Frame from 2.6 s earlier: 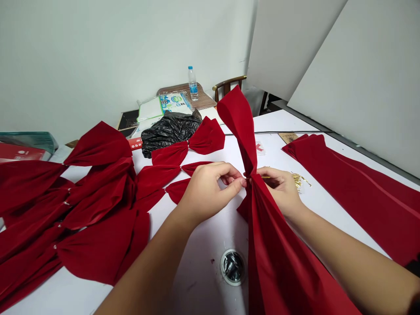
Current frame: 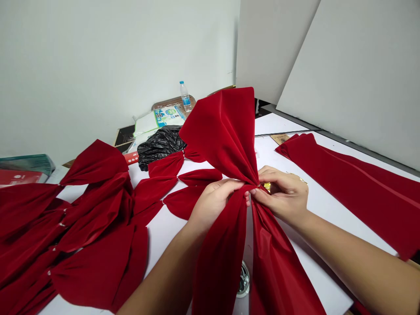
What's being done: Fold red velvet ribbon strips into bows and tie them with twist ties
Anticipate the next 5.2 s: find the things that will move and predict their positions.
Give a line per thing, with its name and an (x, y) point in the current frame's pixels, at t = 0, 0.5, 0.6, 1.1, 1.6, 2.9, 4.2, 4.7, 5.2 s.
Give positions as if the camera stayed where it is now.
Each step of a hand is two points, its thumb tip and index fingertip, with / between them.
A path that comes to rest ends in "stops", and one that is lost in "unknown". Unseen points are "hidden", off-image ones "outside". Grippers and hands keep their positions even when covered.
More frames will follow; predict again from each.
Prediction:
red velvet bow: (255, 186) (252, 182) (250, 187) (243, 215) (243, 212) (248, 192) (252, 183) stops
gold twist tie: hidden (261, 182) (260, 187) (251, 194) (243, 201) hidden (244, 186) hidden hidden
left hand: (248, 181)/(250, 198) (230, 166)/(232, 185) (228, 167)/(230, 180) (244, 212)/(253, 210) (239, 205)/(239, 200) (229, 191)/(231, 193) (236, 185)/(238, 190) (242, 188)/(245, 186) (239, 187)/(242, 188)
right hand: (251, 189)/(251, 184) (248, 185)/(248, 183) (246, 192)/(244, 189) (240, 223)/(235, 222) (239, 226)/(245, 217) (239, 198)/(239, 193) (243, 186)/(246, 183) (241, 189)/(248, 183) (240, 192)/(244, 183)

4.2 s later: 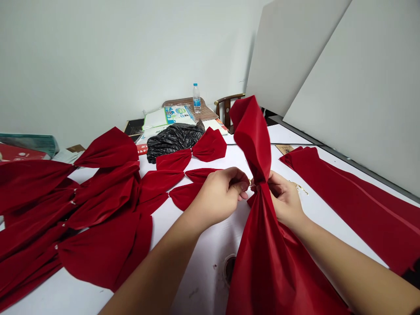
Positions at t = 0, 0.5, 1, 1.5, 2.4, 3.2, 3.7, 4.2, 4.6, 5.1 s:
left hand: (245, 184)/(247, 188) (251, 187)/(255, 185) (249, 186)/(251, 186) (256, 186)/(254, 188) (245, 186)/(249, 191) (249, 190)/(254, 188) (248, 188)/(250, 191) (264, 189)/(251, 193) (252, 184)/(259, 180) (250, 187)/(252, 189)
right hand: (253, 184)/(255, 183) (251, 187)/(256, 184) (250, 190)/(253, 183) (255, 186)/(253, 186) (253, 192)/(254, 198) (252, 188)/(249, 192) (248, 195)/(250, 193) (255, 187)/(255, 187) (252, 191)/(254, 187) (247, 194)/(252, 192)

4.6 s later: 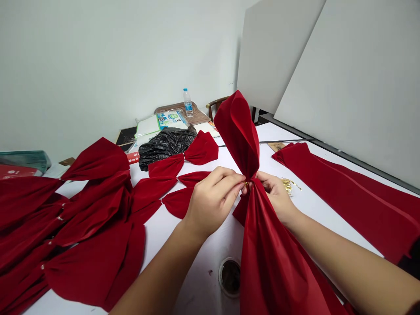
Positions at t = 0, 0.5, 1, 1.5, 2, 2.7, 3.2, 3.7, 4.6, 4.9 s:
red velvet bow: (252, 179) (247, 184) (248, 189) (247, 181) (244, 185) (246, 196) (250, 181) (246, 186) (245, 190) (251, 202)
gold twist tie: (247, 184) (243, 188) (243, 186) (244, 185) (241, 189) (242, 186) (243, 183) (241, 190) (241, 195) (246, 207)
left hand: (240, 185)/(247, 180) (239, 188)/(241, 190) (241, 189)/(241, 195) (237, 187)/(242, 185) (238, 190)/(237, 191) (242, 190)/(237, 197) (228, 182)/(241, 180) (238, 191)/(239, 192) (243, 196)/(239, 194) (250, 210)/(244, 201)
right hand: (240, 193)/(244, 187) (236, 195)/(242, 193) (241, 191)/(240, 191) (237, 193)/(241, 190) (235, 197)/(240, 193) (239, 195)/(239, 193) (238, 191)/(242, 187) (235, 199)/(240, 193) (236, 201)/(241, 191) (247, 211)/(240, 205)

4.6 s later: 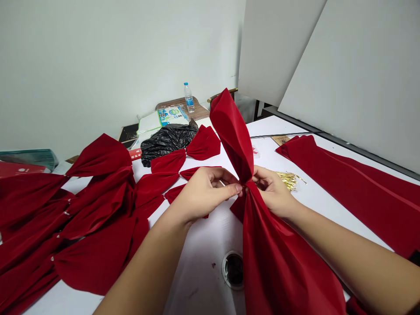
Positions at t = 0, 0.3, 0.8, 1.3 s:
red velvet bow: (248, 184) (254, 196) (250, 179) (252, 177)
gold twist tie: (243, 189) (249, 201) hidden hidden
left hand: (245, 190)/(241, 188) (253, 204)/(247, 195) (239, 185)/(231, 181) (265, 182)/(259, 175)
right hand: (238, 195)/(243, 184) (249, 205)/(242, 199) (242, 189)/(245, 185) (252, 185)/(245, 179)

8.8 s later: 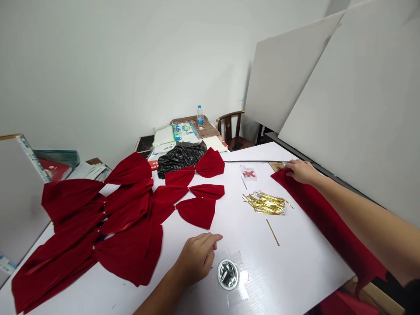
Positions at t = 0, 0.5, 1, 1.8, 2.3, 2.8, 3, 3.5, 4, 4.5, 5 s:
red velvet strip with notched end: (325, 219) (340, 240) hidden (180, 206) (190, 214) (188, 210) (184, 209) (182, 209) (181, 209) (182, 203) (203, 224)

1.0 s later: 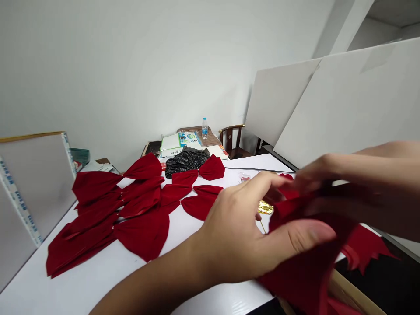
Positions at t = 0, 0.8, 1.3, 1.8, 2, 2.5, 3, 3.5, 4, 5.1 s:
red velvet strip with notched end: (312, 245) (195, 186) (196, 203) (194, 201) (191, 199) (189, 198) (189, 198) (191, 193) (212, 192) (213, 206)
left hand: (321, 235)/(299, 188) (156, 135)/(152, 135) (139, 200)/(138, 194) (147, 192)/(139, 194) (146, 197)/(137, 195) (143, 195)/(131, 197) (142, 194)/(132, 196) (146, 177)/(138, 178) (211, 164)/(212, 170) (210, 183)/(197, 187)

